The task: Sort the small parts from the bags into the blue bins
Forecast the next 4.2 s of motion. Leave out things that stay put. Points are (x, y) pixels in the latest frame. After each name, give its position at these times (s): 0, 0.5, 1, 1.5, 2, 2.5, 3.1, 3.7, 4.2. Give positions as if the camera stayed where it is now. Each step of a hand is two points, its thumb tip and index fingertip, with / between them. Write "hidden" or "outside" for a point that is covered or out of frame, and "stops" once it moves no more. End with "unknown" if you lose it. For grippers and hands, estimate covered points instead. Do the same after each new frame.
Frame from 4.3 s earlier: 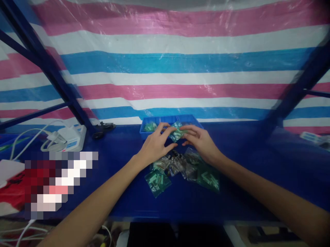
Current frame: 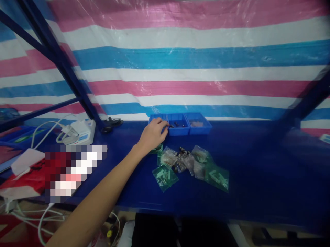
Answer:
clear bag of small parts: (200, 154) (200, 154) (200, 154) (199, 153) (195, 146) (191, 140) (189, 137) (191, 138) (187, 137)
left hand: (167, 127)/(169, 126) (172, 132)/(175, 130) (176, 139)/(179, 138) (176, 137)/(179, 136) (181, 142)/(184, 141) (183, 143)/(190, 138) (185, 138)/(186, 138) (186, 143)/(191, 137) (185, 139)/(187, 139)

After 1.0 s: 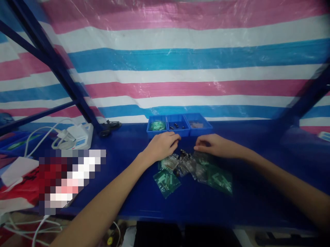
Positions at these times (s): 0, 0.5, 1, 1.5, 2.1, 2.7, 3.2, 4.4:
clear bag of small parts: (201, 156) (202, 155) (197, 148) (193, 143) (191, 139) (193, 140) (189, 139) (198, 125)
left hand: (177, 141)/(180, 140) (177, 139)/(180, 138) (182, 145)/(186, 143) (184, 145)/(191, 140) (186, 141)/(187, 140) (188, 145)/(193, 139) (187, 141)/(188, 141) (175, 138)/(178, 135)
right hand: (194, 149)/(199, 151) (196, 153)/(200, 152) (195, 142)/(198, 145) (195, 138)/(197, 141) (194, 138)/(192, 135) (193, 138)/(194, 142) (192, 141)/(188, 136) (199, 138)/(194, 136)

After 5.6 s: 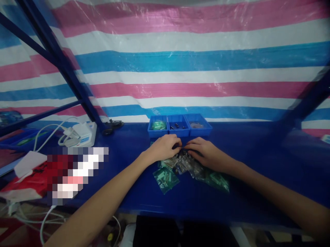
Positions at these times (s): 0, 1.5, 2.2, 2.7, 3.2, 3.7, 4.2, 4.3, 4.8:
small black part: (183, 148) (188, 141) (189, 140) (189, 140) (176, 126) hidden hidden hidden hidden
left hand: (180, 148)/(181, 148) (188, 142)/(192, 139) (187, 140)/(189, 140) (190, 139)/(185, 147) (172, 135)/(172, 134) (175, 140)/(176, 139) (175, 142)/(176, 142) (176, 143)/(177, 143) (174, 143)/(174, 141)
right hand: (189, 152)/(182, 151) (188, 142)/(188, 147) (189, 140)/(188, 143) (190, 143)/(188, 140) (183, 124)/(180, 123) (186, 150)/(183, 152) (185, 150)/(183, 154) stops

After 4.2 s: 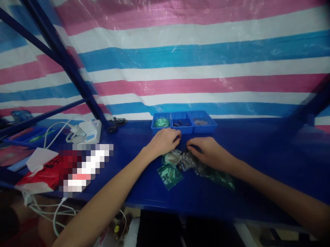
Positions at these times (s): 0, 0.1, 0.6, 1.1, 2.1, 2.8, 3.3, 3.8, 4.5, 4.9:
green bag of small parts: hidden hidden hidden (164, 145) (173, 126) (190, 132) (191, 128) (194, 132) (191, 136) (189, 139)
left hand: (179, 139)/(180, 139) (179, 140)/(180, 140) (178, 140)/(178, 138) (173, 140)/(175, 139) (170, 124)/(178, 120) (183, 128)/(190, 128) (184, 129)/(185, 128) (186, 138)/(191, 129) (187, 135)/(192, 127) (192, 144)/(194, 135)
right hand: (190, 147)/(187, 151) (189, 147)/(188, 151) (189, 147)/(187, 152) (189, 147)/(187, 151) (189, 145)/(183, 129) (195, 135)/(190, 130) (195, 134)/(191, 134) (192, 134)/(193, 126) (195, 131)/(198, 142) (194, 130)/(191, 136)

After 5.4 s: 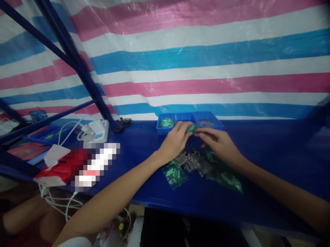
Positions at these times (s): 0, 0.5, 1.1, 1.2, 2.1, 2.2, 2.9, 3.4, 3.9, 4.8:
green bag of small parts: (191, 128) (168, 121) stops
small black part: hidden hidden hidden hidden (195, 149) (195, 149) (193, 140) stops
left hand: (191, 133)/(195, 126) (165, 120)/(169, 113) (176, 128)/(180, 126) (182, 138)/(186, 137) (185, 141)/(185, 142) (186, 141)/(186, 142) (193, 140)/(190, 142) (193, 136)/(189, 143) (194, 140)/(195, 138) (193, 139)/(192, 137)
right hand: (199, 134)/(194, 132) (198, 137)/(193, 131) (195, 146)/(190, 147) (195, 147)/(190, 149) (194, 146)/(195, 150) (195, 144)/(196, 148) (195, 140)/(193, 141) (194, 139)/(193, 144) (196, 137)/(196, 143) (195, 136)/(195, 139)

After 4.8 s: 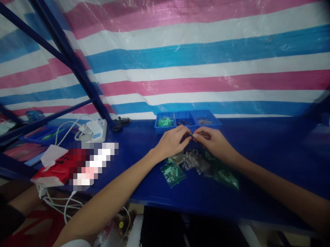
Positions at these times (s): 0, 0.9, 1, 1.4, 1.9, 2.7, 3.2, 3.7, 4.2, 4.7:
small black part: (192, 136) (188, 121) (185, 118) hidden hidden hidden hidden hidden hidden hidden
small black part: hidden hidden hidden hidden (189, 150) (192, 136) (190, 136) (191, 135) (194, 132) (196, 131)
left hand: (190, 138)/(190, 136) (183, 131)/(185, 128) (179, 128)/(181, 126) (181, 133)/(182, 133) (182, 136)/(184, 136) (191, 141)/(189, 139) (190, 139)/(188, 138) (189, 140)/(186, 137) (187, 137)/(187, 134) (187, 137)/(187, 133)
right hand: (192, 135)/(193, 138) (191, 123)/(187, 122) (190, 117)/(184, 116) (193, 143)/(188, 146) (193, 149)/(189, 152) (194, 136)/(192, 135) (193, 137)/(190, 134) (194, 137)/(190, 133) (197, 132)/(194, 128) (199, 130)/(194, 126)

